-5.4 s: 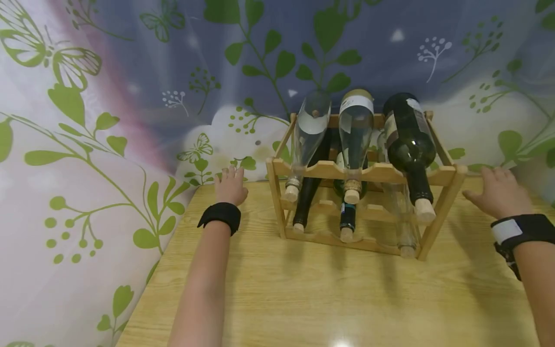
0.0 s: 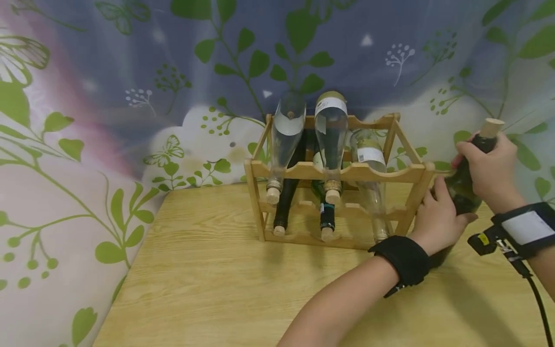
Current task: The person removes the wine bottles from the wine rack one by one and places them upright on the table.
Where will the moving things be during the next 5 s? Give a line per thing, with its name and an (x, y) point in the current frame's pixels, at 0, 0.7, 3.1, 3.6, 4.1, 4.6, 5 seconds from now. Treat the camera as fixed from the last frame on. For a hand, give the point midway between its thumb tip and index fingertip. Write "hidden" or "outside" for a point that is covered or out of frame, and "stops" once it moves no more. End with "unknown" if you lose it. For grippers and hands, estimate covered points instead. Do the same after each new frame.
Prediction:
dark green wine bottle with a wide body: (463, 190) (457, 186) (440, 180) (433, 170) stops
left hand: (449, 192) (440, 187) (264, 154) stops
right hand: (452, 141) (449, 140) (437, 132) (448, 126) (321, 177) (318, 177) (321, 182)

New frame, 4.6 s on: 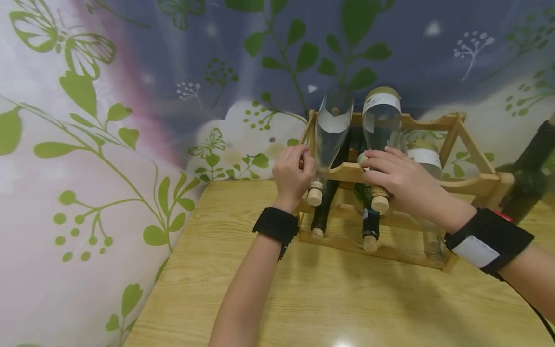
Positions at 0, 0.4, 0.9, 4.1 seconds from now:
clear bottle with white and gold label: (382, 137) (383, 141) (388, 167) outside
left hand: (306, 152) (305, 152) (306, 152) (550, 214)
right hand: (366, 180) (370, 186) (383, 228) (549, 162)

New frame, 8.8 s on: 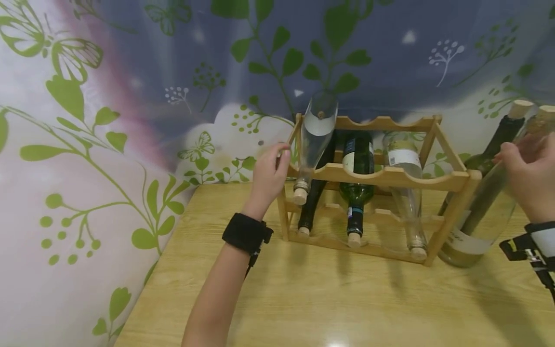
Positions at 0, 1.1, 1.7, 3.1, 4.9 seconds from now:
clear bottle with white and gold label: (488, 202) (509, 181) stops
clear bottle with white label: (316, 141) (316, 141) (316, 138) (324, 207) (522, 234)
left hand: (287, 151) (287, 159) (288, 159) (284, 154) (502, 239)

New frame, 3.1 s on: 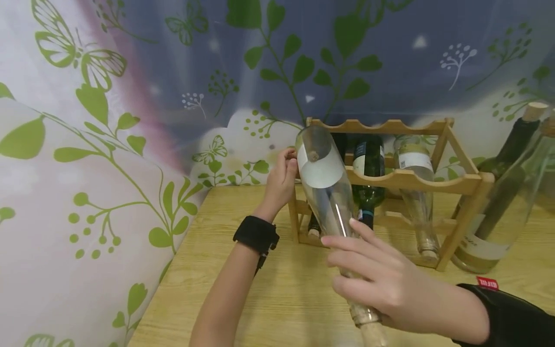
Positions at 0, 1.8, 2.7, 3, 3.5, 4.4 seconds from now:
clear bottle with white label: (334, 207) (536, 236) (537, 241) (530, 234) (526, 229) (520, 207)
left hand: (295, 156) (514, 241) (513, 242) (503, 246) (501, 240) (488, 220)

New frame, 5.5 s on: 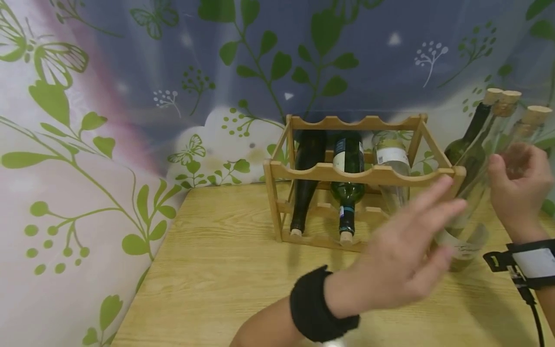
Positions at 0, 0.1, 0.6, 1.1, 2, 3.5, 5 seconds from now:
clear bottle with white and gold label: (395, 189) (395, 189) (395, 189) (395, 189) (395, 189) (405, 219) (439, 297)
left hand: (444, 220) (407, 197) (281, 140) (288, 164) (288, 164) (288, 164) (414, 288)

